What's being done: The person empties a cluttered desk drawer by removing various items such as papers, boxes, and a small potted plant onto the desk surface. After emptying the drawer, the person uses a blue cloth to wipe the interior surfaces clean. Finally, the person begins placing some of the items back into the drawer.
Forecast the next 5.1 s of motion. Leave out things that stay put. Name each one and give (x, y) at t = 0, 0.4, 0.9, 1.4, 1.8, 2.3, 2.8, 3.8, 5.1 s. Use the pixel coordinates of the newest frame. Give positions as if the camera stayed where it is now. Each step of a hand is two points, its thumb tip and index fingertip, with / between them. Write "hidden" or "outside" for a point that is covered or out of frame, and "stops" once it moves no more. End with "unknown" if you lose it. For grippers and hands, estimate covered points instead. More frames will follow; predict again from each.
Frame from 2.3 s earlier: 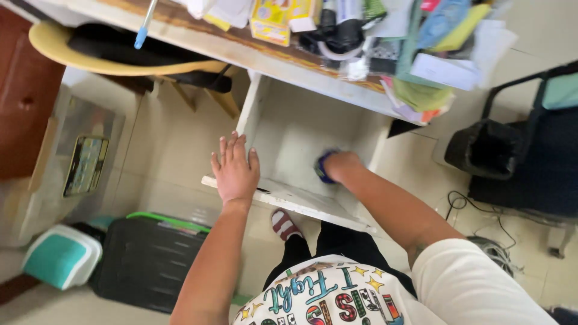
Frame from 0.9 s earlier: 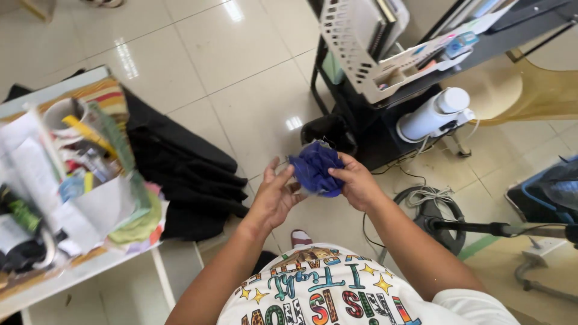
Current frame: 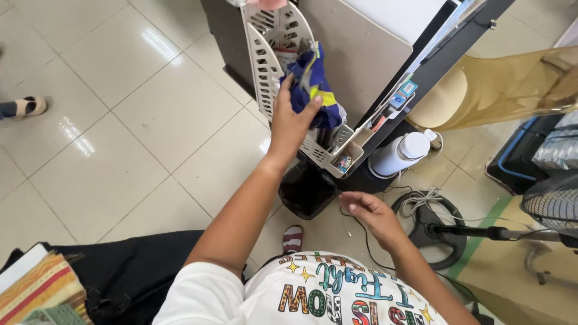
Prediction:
blue cloth with yellow patch: (314, 88) (321, 81) (312, 37) hidden hidden hidden hidden hidden hidden
round green multicolored rag: (106, 310) (106, 310) (106, 310) (106, 310) (106, 310) (106, 310) (106, 310) (93, 308) outside
left hand: (318, 98)/(290, 75) (333, 102)/(303, 69) (273, 175)/(260, 161) outside outside outside outside outside outside
right hand: (352, 207)/(344, 195) (333, 203)/(324, 193) (308, 210)/(299, 201) (194, 302)/(186, 300) outside outside (156, 284)/(159, 274) (160, 264)/(155, 257) outside

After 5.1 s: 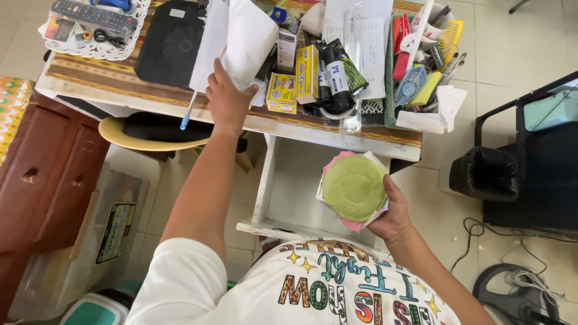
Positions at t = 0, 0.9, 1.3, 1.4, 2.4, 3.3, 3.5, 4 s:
round green multicolored rag: (354, 189) (352, 146) (376, 148) (378, 146) (396, 127) (307, 178) (346, 158) (381, 166)
purple flowers wrapped in white paper: (247, 41) (311, 153) (334, 159) (333, 147) (326, 156) (313, 145) (304, 165) (307, 159)
left hand: (256, 91)/(215, 60) (323, 199)/(303, 141) (342, 210)/(313, 144) (341, 197)/(311, 138) (330, 197)/(312, 144) (324, 189)/(308, 148) (314, 197)/(302, 156) (317, 177)/(296, 158)
right hand: (389, 174)/(359, 167) (367, 150)/(340, 135) (389, 142)/(349, 131) (384, 151)/(351, 137) (399, 133)/(399, 108) (330, 189)/(319, 174) (369, 162)/(365, 147) (402, 174)/(398, 163)

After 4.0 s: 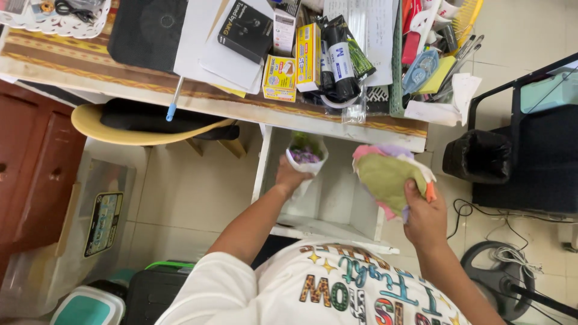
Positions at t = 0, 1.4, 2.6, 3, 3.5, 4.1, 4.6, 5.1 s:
round green multicolored rag: (392, 181) (373, 186) (368, 182) (366, 159) (313, 185) (356, 192) (354, 189) (355, 184)
purple flowers wrapped in white paper: (305, 161) hidden hidden hidden hidden (294, 138) stops
long yellow box: (308, 57) (303, 60) (332, 185) (323, 182) (310, 194) (302, 201) (293, 196) (289, 199)
left hand: (313, 176)/(291, 154) (320, 92)/(286, 59) (312, 195)/(305, 155) (309, 180)/(298, 163) (329, 197)/(307, 154) (299, 193)/(297, 183) (285, 193)/(284, 185) (300, 139)/(286, 129)
right hand: (409, 182)/(404, 168) (394, 186)/(387, 171) (360, 180)/(347, 156) (377, 159)/(356, 145) (311, 202)/(309, 175) (370, 181)/(363, 179) (369, 178)/(359, 179) (373, 170)/(359, 175)

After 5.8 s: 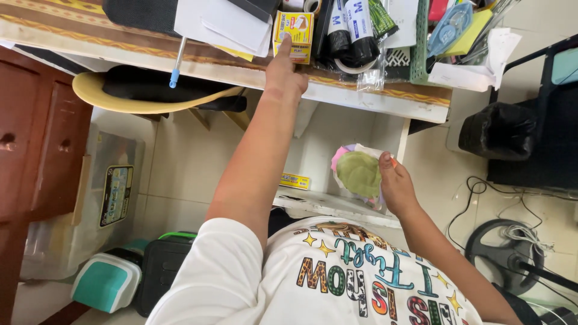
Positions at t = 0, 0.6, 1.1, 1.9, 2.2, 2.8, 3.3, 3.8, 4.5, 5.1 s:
round green multicolored rag: (360, 172) (375, 136) (365, 155) (381, 186) (377, 184) (368, 175) (364, 150) (414, 113) (373, 156) (373, 164)
square yellow box: (294, 36) (319, 114) (335, 166) (298, 164) (296, 164) (288, 164) stops
flat black stick: (322, 32) (322, 32) (322, 32) (322, 32) (322, 32) (306, 32) (333, 106) (350, 176) (345, 148) (343, 164)
left hand: (288, 35)/(296, 42) (312, 128)/(301, 118) (323, 167)/(323, 147) (298, 160)/(296, 149) (293, 164)/(303, 152) (307, 80)/(297, 54) (327, 128)/(318, 99) (337, 185)/(335, 145) (341, 162)/(335, 132) (310, 140)/(306, 129)
right hand: (386, 154)/(369, 164) (396, 166)/(374, 132) (389, 139)/(355, 129) (389, 170)/(379, 172) (384, 170)/(373, 170) (388, 157)/(363, 156) (389, 143)/(363, 127) (419, 99)/(413, 91) (393, 139)/(366, 132) (367, 162)/(364, 150)

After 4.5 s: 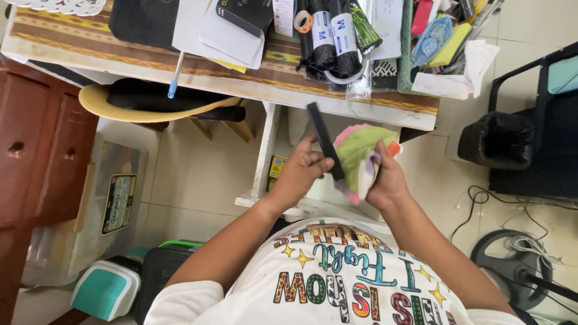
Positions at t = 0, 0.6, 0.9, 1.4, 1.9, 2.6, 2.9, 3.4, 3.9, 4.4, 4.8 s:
round green multicolored rag: (363, 158) (364, 167) (384, 158) (364, 171) (371, 187) (359, 192) (357, 191) (363, 175) (369, 136) (360, 117) (352, 156)
flat black stick: (325, 142) (326, 158) (345, 160) (301, 153) (305, 181) (300, 195) (299, 196) (291, 185) stops
blue and white box with hang tab: (283, 17) (283, 17) (283, 17) hidden hidden hidden hidden hidden (283, 26) (316, 96) (328, 128)
left hand: (331, 163)/(326, 135) (301, 143)/(298, 132) (317, 182)/(327, 166) (278, 165)/(287, 155) (288, 178)/(292, 177) (287, 199)/(289, 193) (289, 196)/(290, 191) (311, 44)/(283, 24) (298, 25)/(273, 10) (329, 124)/(312, 90) (331, 148)/(321, 113)
right hand: (382, 141)/(356, 136) (358, 165)/(355, 154) (384, 151)/(376, 142) (359, 169)/(359, 155) (365, 184)/(367, 169) (353, 193)/(354, 178) (352, 192)/(352, 179) (370, 166)/(358, 160) (391, 133)/(372, 114) (362, 128)/(356, 102) (355, 145)/(343, 143)

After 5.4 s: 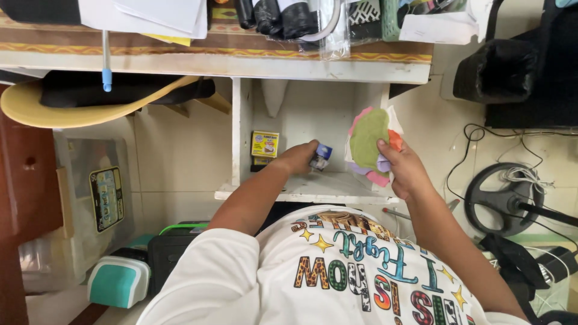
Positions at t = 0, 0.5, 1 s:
round green multicolored rag: (373, 143) (365, 145) (365, 124)
blue and white box with hang tab: (321, 157) (308, 168) (312, 158)
left hand: (313, 169)/(316, 149) (312, 177)/(305, 159) (320, 58)/(297, 48)
right hand: (380, 142)/(374, 132) (371, 144)/(367, 135) (376, 123)/(368, 113)

